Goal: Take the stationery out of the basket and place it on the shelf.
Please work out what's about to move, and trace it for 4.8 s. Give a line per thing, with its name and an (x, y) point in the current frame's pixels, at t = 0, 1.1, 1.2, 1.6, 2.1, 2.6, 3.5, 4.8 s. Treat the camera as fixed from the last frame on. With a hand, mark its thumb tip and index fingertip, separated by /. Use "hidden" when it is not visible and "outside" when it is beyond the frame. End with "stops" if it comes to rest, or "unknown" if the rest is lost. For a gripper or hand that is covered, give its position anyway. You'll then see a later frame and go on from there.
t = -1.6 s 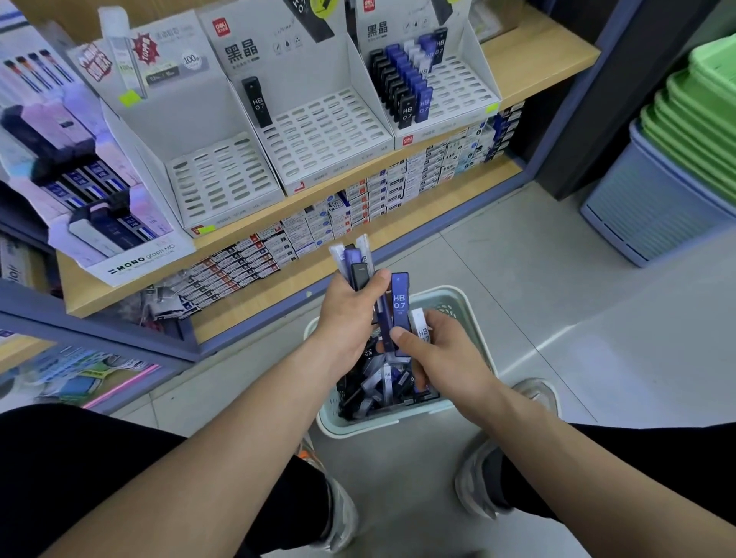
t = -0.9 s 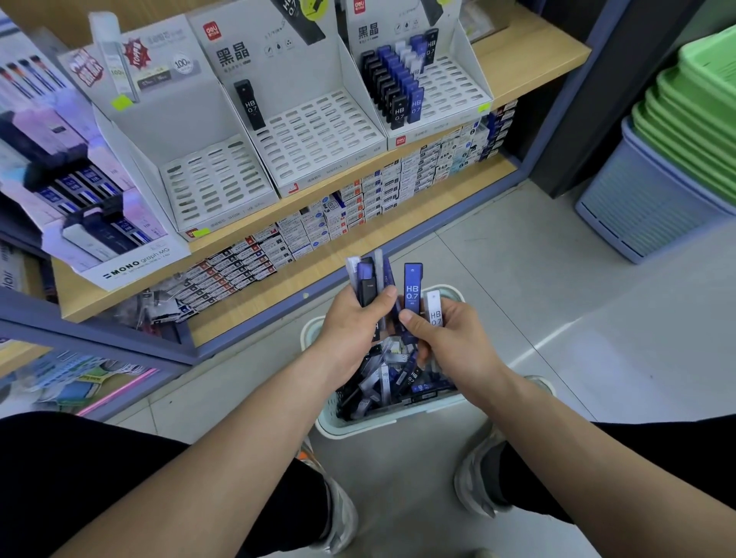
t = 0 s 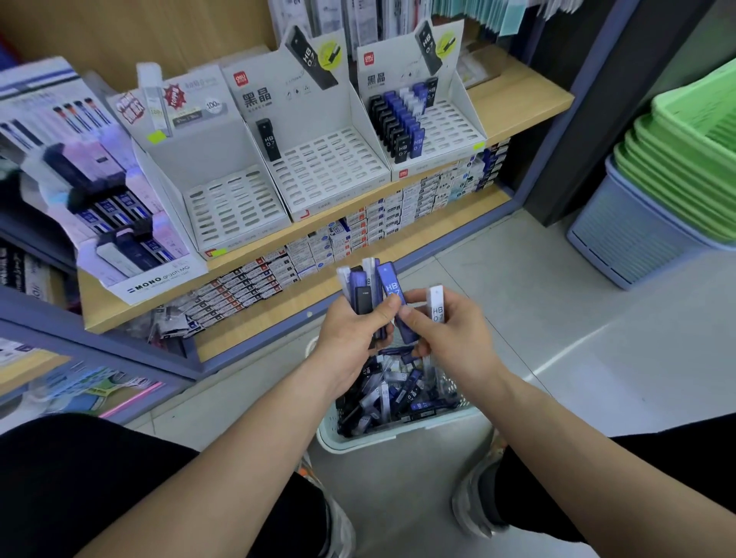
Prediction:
white translucent lead case: (436, 313) (443, 210) (428, 203) (331, 152) (283, 127) (278, 132) (274, 124) (274, 124)
blue lead case: (394, 295) (346, 219) (345, 217) (281, 191) (258, 191) (257, 190) (276, 192) (303, 121)
bunch of lead cases: (361, 292) (324, 206) (322, 203) (258, 180) (233, 180) (231, 180) (245, 173) (250, 158)
left hand: (397, 299)/(395, 302) (364, 220)/(344, 224) (359, 219)/(340, 223) (295, 191)/(279, 191) (269, 189)/(253, 188) (267, 187)/(252, 187) (273, 166)/(269, 170) (270, 168)/(259, 165)
right hand: (402, 305)/(402, 302) (424, 181)/(420, 175) (411, 175)/(405, 158) (336, 127)/(334, 115) (295, 114)/(291, 107) (283, 112)/(273, 111) (281, 159)/(281, 157) (314, 104)/(309, 99)

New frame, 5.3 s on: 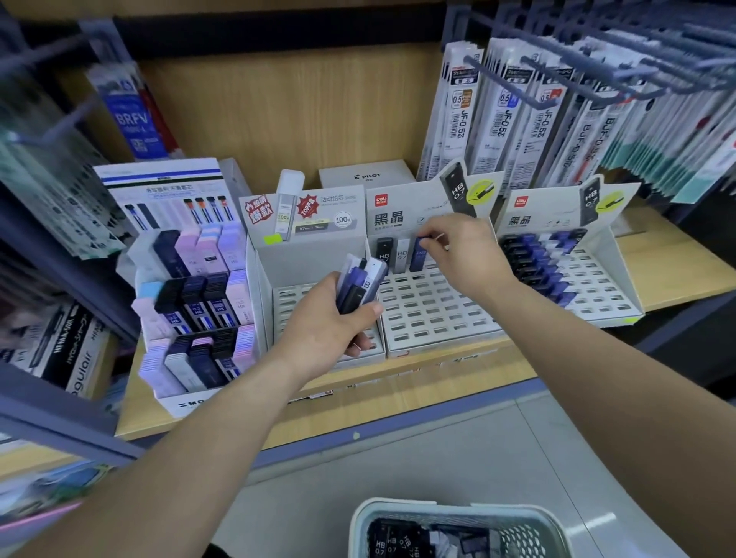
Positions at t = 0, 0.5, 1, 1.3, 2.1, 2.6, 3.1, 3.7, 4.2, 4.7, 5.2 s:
white translucent lead case: (374, 280) (397, 294) (428, 250) (412, 254) (408, 260) stops
blue lead case: hidden hidden (380, 293) (376, 289) (375, 285) (433, 259) (430, 259) hidden hidden (427, 261) (427, 261)
black lead case: hidden hidden hidden hidden hidden hidden hidden (363, 297) (385, 288) (578, 269) (593, 247)
blue lead case: hidden hidden hidden hidden hidden hidden hidden hidden hidden (431, 299) (480, 297)
white translucent lead case: hidden hidden hidden hidden hidden hidden hidden hidden hidden (423, 287) (472, 288)
bunch of lead cases: (355, 286) (377, 293) (358, 291) (353, 288) (351, 287) (353, 287) (353, 288) (357, 285) (355, 286) hidden hidden
left hand: (377, 301)/(366, 295) (403, 313)/(388, 302) (381, 310)/(373, 301) (375, 306)/(367, 298) (374, 303)/(365, 294) (375, 303)/(368, 297) (373, 304)/(368, 300) (380, 306)/(368, 293) (377, 307)/(374, 301) (455, 314)/(437, 316) (496, 309)/(493, 308)
right hand: (426, 241)/(419, 236) (398, 276)/(403, 273) (456, 225)/(455, 222) (426, 237)/(423, 233) (396, 256)/(393, 254) (448, 240)/(449, 226) (441, 246)/(433, 241) (386, 259)/(376, 253) (402, 273)/(403, 263) (598, 258)/(605, 248) (609, 241)/(607, 235)

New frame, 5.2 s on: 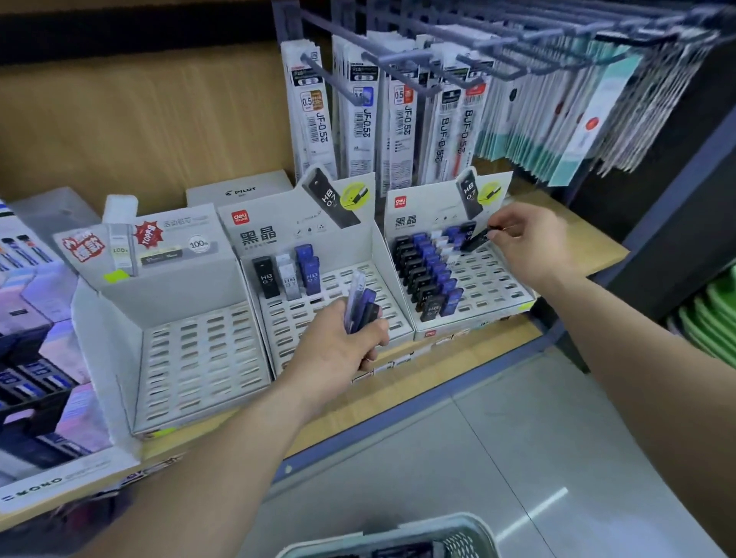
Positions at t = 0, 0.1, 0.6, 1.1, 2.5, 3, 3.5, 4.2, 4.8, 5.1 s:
black lead case: (373, 315) (370, 314) (366, 316) (362, 364) (497, 263) (483, 244) (477, 248) stops
blue lead case: (363, 308) (361, 309) (357, 310) (369, 314) (368, 315) (361, 317) (363, 319) (407, 321) (418, 323) (426, 316)
white translucent lead case: (354, 299) (352, 298) (346, 300) (353, 302) (356, 305) (351, 307) (353, 308) (365, 309) (375, 313) (378, 313)
left hand: (381, 319)/(379, 317) (379, 317)/(379, 317) (376, 318)/(377, 322) (390, 329)/(392, 319) (377, 320)/(385, 318) (370, 326)/(377, 321) (375, 329)/(380, 323) (389, 340)/(389, 328) (405, 353)/(397, 334) (399, 346)/(398, 334)
right hand: (493, 231)/(489, 226) (490, 235)/(485, 231) (481, 232)/(473, 223) (384, 313)/(390, 303) (499, 247)/(507, 240) (494, 238)/(492, 230) (487, 242)/(483, 231) (432, 298)/(417, 290) (434, 319)/(430, 290) (446, 301)/(443, 283)

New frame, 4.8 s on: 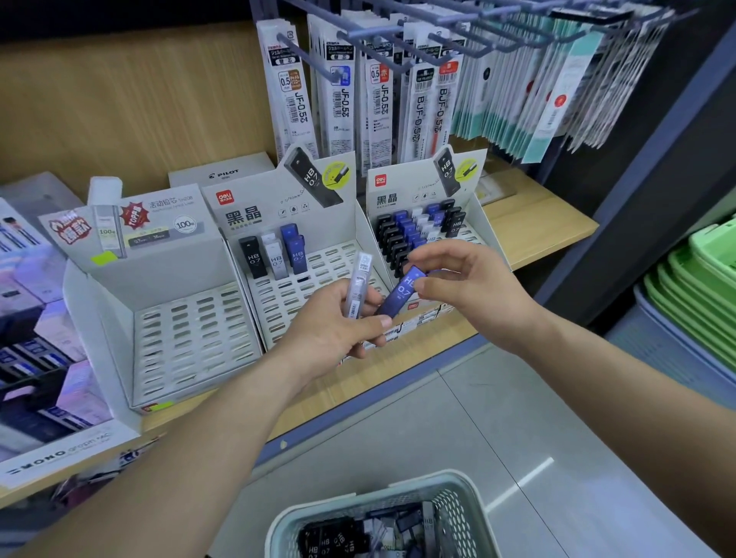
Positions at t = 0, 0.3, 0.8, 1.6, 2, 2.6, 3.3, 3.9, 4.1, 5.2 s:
pale green plastic basket: (382, 522) (382, 522) (382, 522) (382, 522) (382, 522) (382, 522) (382, 522) (382, 522) (382, 522) outside
blue lead case: (400, 293) (407, 286) (450, 219) (440, 219) stops
white translucent lead case: (359, 285) (362, 285) (358, 288) (352, 287) (366, 292) (358, 279) (282, 266) stops
left hand: (389, 321)/(381, 304) (383, 315)/(381, 305) (360, 307)/(372, 304) (354, 307)/(367, 304) (364, 316)/(377, 311) (339, 318)/(338, 300) (261, 346)/(259, 298) (259, 358)/(256, 323) (287, 437)/(291, 403) outside/(419, 550)
right hand: (414, 288)/(410, 261) (424, 271)/(421, 253) (464, 212)/(456, 204) (447, 222)/(440, 215) (358, 271)/(369, 282) (368, 257)/(369, 244) (287, 250)/(280, 247) (329, 317)/(329, 304) (402, 403)/(406, 389) (478, 545)/(481, 528)

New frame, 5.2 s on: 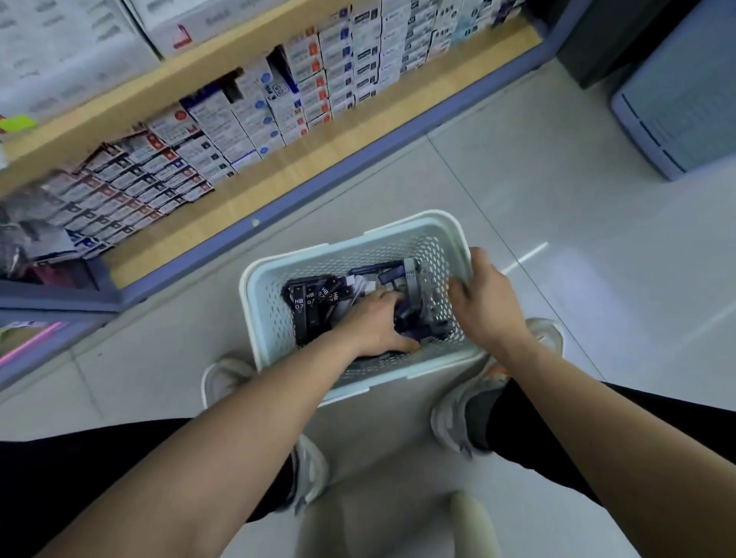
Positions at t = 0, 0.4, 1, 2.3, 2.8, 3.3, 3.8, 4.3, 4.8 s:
pale green plastic basket: (363, 305) (359, 311) (359, 325) (367, 338) stops
blue lead case: hidden hidden hidden (390, 281) (374, 269) (376, 296) (383, 264) (380, 278) (375, 223)
clear grey lead case: hidden hidden hidden hidden hidden (358, 286) (350, 241) (336, 223) (288, 183)
bunch of lead cases: hidden hidden (393, 319) (372, 314) (358, 318) (332, 354) (333, 317) (328, 294) (281, 263)
left hand: (421, 345)/(401, 295) (420, 348)/(398, 305) (416, 355)/(397, 310) (401, 295)/(376, 267) (388, 294)/(368, 270) (391, 339)/(370, 277) (382, 285)/(369, 248) (366, 253)/(339, 213) (324, 230)/(296, 169)
right hand: (457, 276)/(461, 264) (455, 277)/(459, 264) (448, 277)/(454, 273) (452, 276)/(465, 243) (381, 316)/(385, 309) (376, 281)/(393, 291) (401, 254)/(402, 249) (381, 282)/(380, 269) (373, 205)/(384, 171)

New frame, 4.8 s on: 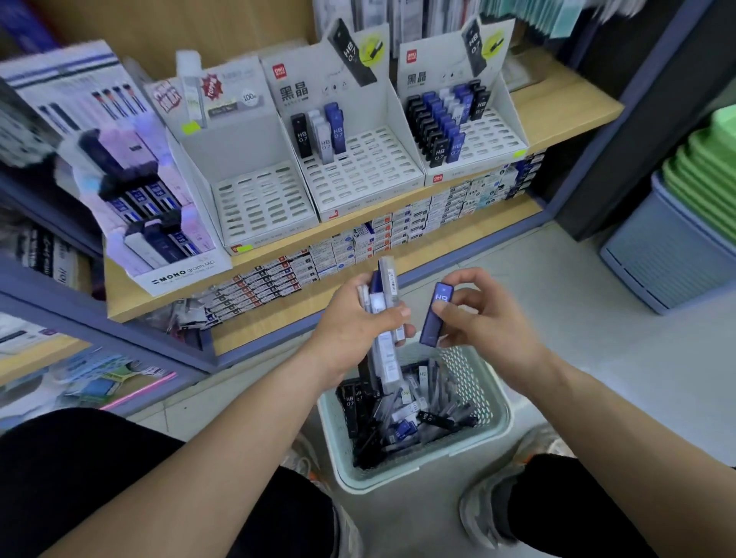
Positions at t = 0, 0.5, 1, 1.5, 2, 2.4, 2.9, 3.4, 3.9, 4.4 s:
blue lead case: (436, 314) (384, 200) (461, 123) (475, 104) (471, 109) (469, 99) stops
clear grey lead case: (391, 290) (310, 244) (370, 177) (414, 142) (417, 147) (406, 148) (433, 197) (442, 209) (418, 209) (446, 238)
bunch of lead cases: (381, 331) (306, 290) (360, 222) (401, 182) (403, 187) (394, 185) (408, 238) (385, 256) (365, 219) (381, 218)
left hand: (408, 315)/(395, 284) (334, 265)/(318, 231) (390, 196)/(376, 168) (431, 156)/(419, 133) (433, 163)/(423, 141) (423, 164)/(412, 142) (448, 216)/(442, 178) (423, 232)/(410, 211) (390, 196)/(375, 174) (413, 194)/(396, 155)
right hand: (435, 305)/(441, 288) (393, 185)/(399, 176) (469, 103)/(476, 95) (485, 95)/(486, 83) (484, 102)/(478, 96) (468, 80)/(467, 69) (427, 163)/(430, 156) (456, 177)/(454, 167) (443, 235)/(448, 215) (422, 222)/(414, 212)

